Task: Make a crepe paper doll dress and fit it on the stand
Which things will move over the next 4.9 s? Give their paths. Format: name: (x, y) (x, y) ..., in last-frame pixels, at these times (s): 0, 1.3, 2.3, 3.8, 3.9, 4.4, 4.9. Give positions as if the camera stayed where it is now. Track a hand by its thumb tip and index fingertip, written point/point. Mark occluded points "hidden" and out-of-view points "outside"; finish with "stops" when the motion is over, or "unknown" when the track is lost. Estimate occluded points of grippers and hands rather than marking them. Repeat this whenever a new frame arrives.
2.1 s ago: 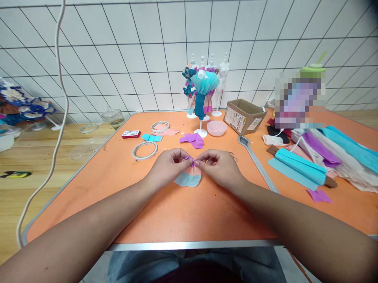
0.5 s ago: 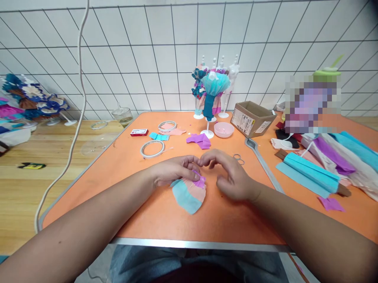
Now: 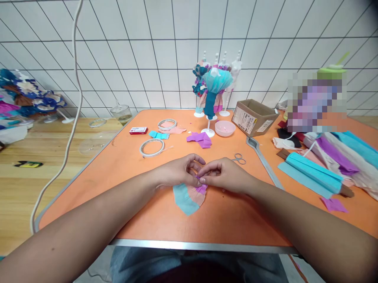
pleated purple, peach and blue paper skirt: (192, 196) (196, 180) (196, 180) (200, 179) (200, 179) (198, 174) (203, 172)
left hand: (201, 186)/(205, 167) (202, 172)/(201, 162) (200, 169)/(204, 169) (202, 187)/(208, 176) (202, 188)/(207, 177) (201, 186)/(203, 171) (198, 180)/(202, 183)
right hand: (201, 181)/(199, 180) (203, 172)/(204, 174) (203, 169)/(203, 170) (211, 176)/(206, 168) (212, 175)/(207, 171) (213, 180)/(209, 183) (210, 182)/(209, 180)

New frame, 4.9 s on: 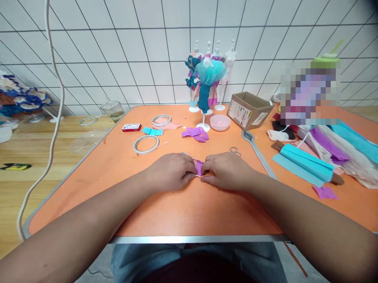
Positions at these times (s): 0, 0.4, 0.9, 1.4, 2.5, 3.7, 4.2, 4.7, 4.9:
pleated purple, peach and blue paper skirt: (198, 167) (197, 166) (193, 163) (192, 163) (193, 161) (197, 163) (198, 163) (199, 162) (200, 158)
left hand: (193, 175)/(197, 178) (193, 172)/(195, 176) (184, 171)/(184, 174) (188, 176)/(188, 171) (188, 182)/(188, 182) (198, 171)/(196, 173) (199, 169)/(197, 165) (204, 168)/(200, 161) (200, 163)/(200, 164)
right hand: (205, 177)/(205, 174) (202, 177)/(201, 173) (205, 171)/(202, 174) (204, 170)/(204, 173) (200, 169)/(204, 173) (215, 169)/(205, 169) (213, 170)/(206, 170) (211, 163)/(205, 157) (208, 164)/(205, 159)

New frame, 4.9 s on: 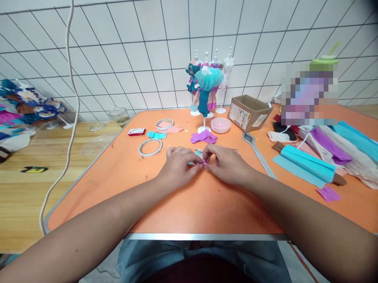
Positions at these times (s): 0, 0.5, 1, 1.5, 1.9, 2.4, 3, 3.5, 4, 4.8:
pleated purple, peach and blue paper skirt: (201, 160) (201, 165) (203, 165) (206, 167) (205, 168) (204, 165) (198, 172) (199, 169) stops
left hand: (200, 165)/(201, 166) (197, 152)/(199, 152) (197, 156)/(199, 149) (200, 160)/(200, 148) (200, 160)/(202, 147) (195, 152)/(200, 153) (194, 151)/(195, 156) (196, 154)/(194, 143) (193, 155)/(196, 153) (200, 157)/(198, 153)
right hand: (208, 165)/(205, 161) (208, 155)/(202, 145) (203, 155)/(201, 153) (203, 156)/(203, 153) (205, 157)/(199, 153) (206, 158)/(204, 157) (207, 158)/(200, 155) stops

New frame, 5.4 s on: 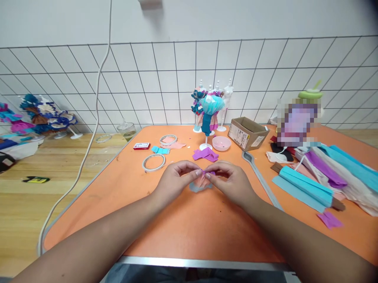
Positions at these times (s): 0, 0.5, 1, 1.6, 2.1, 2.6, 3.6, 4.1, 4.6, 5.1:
pleated purple, peach and blue paper skirt: (201, 182) (223, 163) (230, 161) (187, 151) (184, 149) (185, 150) (186, 153) (188, 153) (186, 151) (190, 153)
mini mannequin stand with turquoise paper dress: (208, 118) (208, 118) (208, 118) (188, 131) (185, 132) (187, 134) stops
left hand: (202, 173)/(201, 173) (187, 112)/(184, 104) (210, 111)/(211, 104) (187, 134)/(181, 110) (178, 140)/(189, 115) (188, 140)/(189, 133) (190, 142)/(194, 135) (188, 139)/(190, 131) (188, 139)/(191, 130) (194, 143)/(195, 132)
right hand: (207, 175)/(205, 173) (228, 155)/(224, 151) (234, 153)/(234, 154) (192, 143)/(190, 144) (192, 142)/(209, 136) (192, 140)/(202, 136) (194, 140)/(196, 138) (194, 138)/(196, 137) (202, 129)/(199, 129) (196, 139)/(197, 142)

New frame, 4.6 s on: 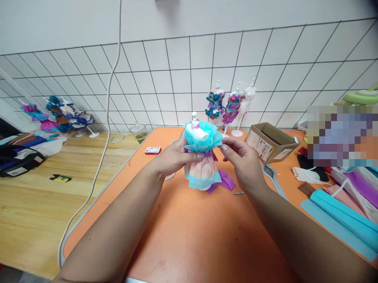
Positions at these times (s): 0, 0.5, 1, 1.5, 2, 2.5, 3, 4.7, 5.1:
pleated purple, peach and blue paper skirt: (203, 171) (207, 173) (206, 174) (208, 172) (208, 168) (209, 172) (208, 172) (183, 153) (182, 145)
mini mannequin stand with turquoise paper dress: (203, 148) (205, 150) (206, 150) (206, 150) (202, 147) (206, 150) (206, 150) (183, 133) (195, 133)
left hand: (205, 159)/(208, 145) (212, 163)/(212, 147) (198, 164)/(210, 144) (206, 164)/(211, 141) (202, 157)/(205, 142) (207, 161)/(210, 147) (210, 162)/(213, 144) (173, 129)/(191, 127) (174, 120)/(193, 119)
right hand: (222, 146)/(218, 143) (214, 156)/(215, 159) (211, 155)/(216, 157) (209, 158)/(215, 155) (220, 156)/(219, 153) (215, 158)/(213, 157) (216, 157)/(213, 156) (198, 177)/(190, 181) (204, 167)/(199, 169)

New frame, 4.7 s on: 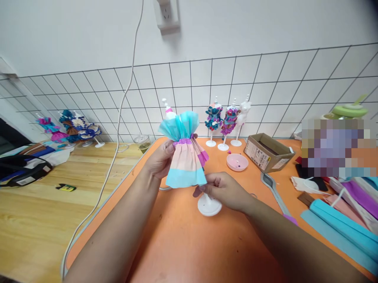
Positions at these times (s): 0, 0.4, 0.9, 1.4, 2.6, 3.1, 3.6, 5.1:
pleated purple, peach and blue paper skirt: (185, 164) (184, 156) (186, 167) (189, 159) (209, 163) (199, 173) (201, 165) (203, 140)
mini mannequin stand with turquoise paper dress: (185, 145) (196, 145) (194, 151) (197, 147) (194, 150) (184, 152) (200, 147) (220, 138)
left hand: (177, 143)/(192, 140) (178, 135)/(194, 133) (194, 143)/(201, 145) (198, 159)/(200, 143) (204, 160)/(205, 141) (193, 160)/(196, 151) (189, 153)/(201, 140) (176, 166)/(171, 152)
right hand: (199, 186)/(192, 190) (205, 177)/(200, 178) (204, 182)/(205, 190) (203, 180)/(201, 185) (209, 175)/(211, 177) (205, 182)/(206, 183) (210, 180)/(210, 186) (215, 158)/(219, 163)

